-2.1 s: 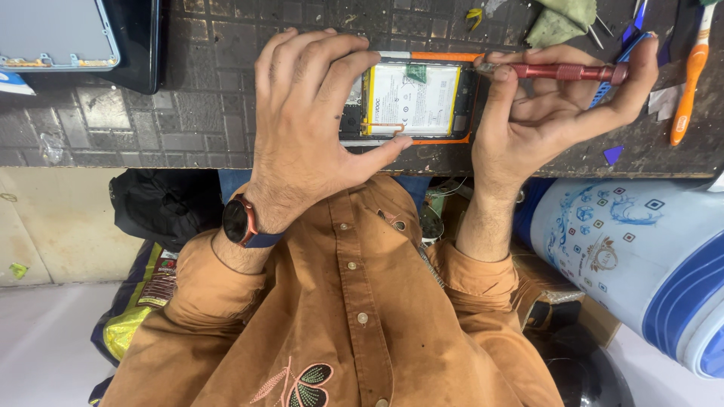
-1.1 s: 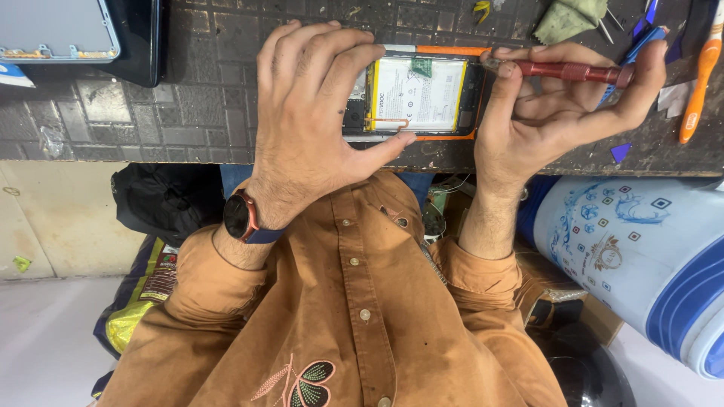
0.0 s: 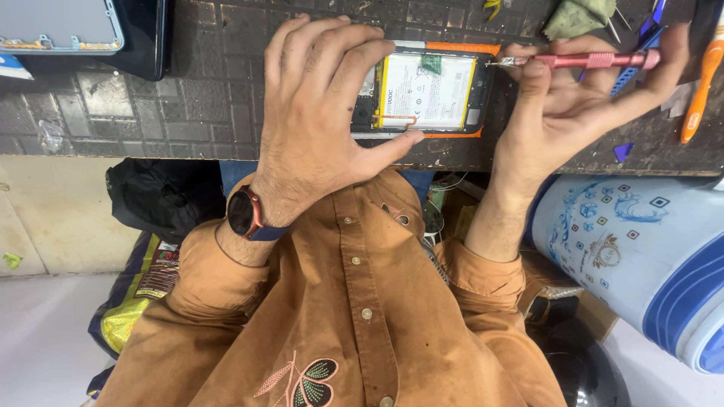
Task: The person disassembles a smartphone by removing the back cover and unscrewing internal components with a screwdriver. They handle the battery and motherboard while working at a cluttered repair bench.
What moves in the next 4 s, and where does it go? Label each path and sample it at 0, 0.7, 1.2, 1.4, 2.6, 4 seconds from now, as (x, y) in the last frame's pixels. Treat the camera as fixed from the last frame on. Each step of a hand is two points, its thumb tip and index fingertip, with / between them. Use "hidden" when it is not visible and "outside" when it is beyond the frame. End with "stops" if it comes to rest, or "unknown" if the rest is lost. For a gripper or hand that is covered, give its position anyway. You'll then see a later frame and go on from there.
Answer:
red precision screwdriver: (579, 61) (543, 79) (542, 78) (552, 80) (558, 63) (551, 56)
left hand: (406, 134)/(378, 54) (464, 101)/(464, 79) (456, 97)/(460, 82) (459, 106)/(460, 71) (453, 100)/(454, 62) (467, 48)/(457, 42)
right hand: (530, 56)/(673, 51) (517, 80)/(611, 55) (514, 80)/(610, 53) (521, 76)/(624, 59) (526, 57)/(626, 47) (539, 67)/(592, 29)

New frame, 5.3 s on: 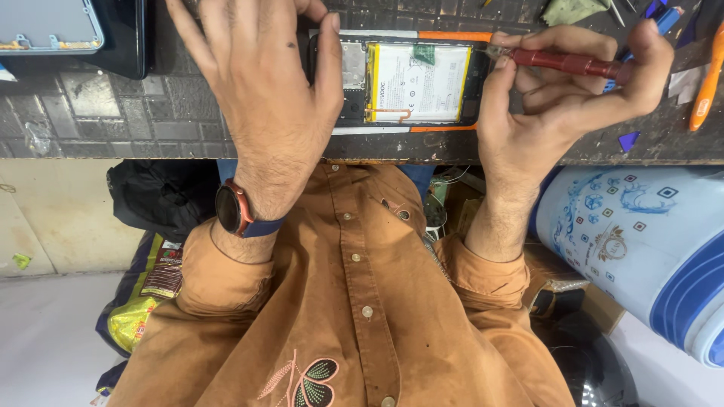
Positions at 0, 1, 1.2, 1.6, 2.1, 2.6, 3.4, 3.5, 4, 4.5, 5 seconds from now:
red precision screwdriver: (560, 61) (576, 42) (568, 38) (563, 39) (550, 26) (558, 72) (553, 67) (558, 68) (594, 62) (550, 168) (516, 224)
left hand: (319, 33)/(309, 27) (330, 36)/(316, 38) (334, 33)/(318, 32) (328, 31)/(312, 32) (321, 27)/(303, 26) outside outside outside outside (346, 106)/(349, 166) (371, 131)/(406, 184)
right hand: (509, 54)/(634, 51) (537, 54)/(613, 43) (533, 50)/(609, 41) (519, 41)/(604, 37) (520, 33)/(575, 9) (528, 52)/(583, 58) (530, 53)/(586, 52) (535, 53)/(599, 46) (634, 55)/(659, 18) (513, 171)/(666, 122) (437, 202)/(684, 239)

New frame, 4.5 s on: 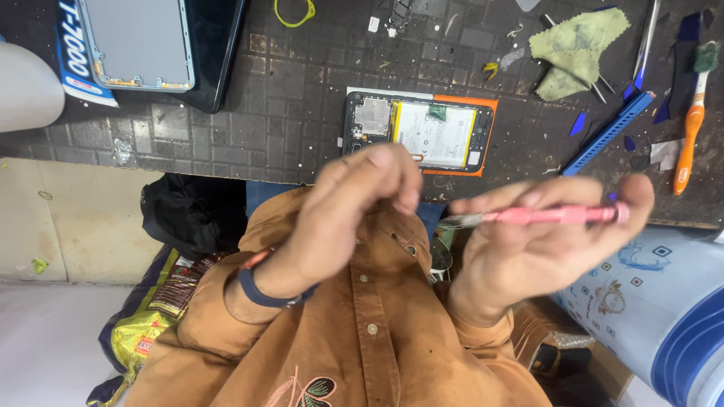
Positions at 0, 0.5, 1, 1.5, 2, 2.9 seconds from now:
red precision screwdriver: (541, 216) (511, 260) (504, 263) (499, 270) (496, 267) (451, 168)
left hand: (376, 154)/(372, 202) (394, 174)/(418, 220) (393, 178)/(421, 217) (394, 175)/(420, 218) (394, 176)/(420, 214) (345, 165)/(338, 148)
right hand: (509, 216)/(635, 186) (445, 237)/(646, 279) (442, 233)/(616, 285) (433, 237)/(600, 298) (426, 235)/(599, 295) (410, 168)/(509, 146)

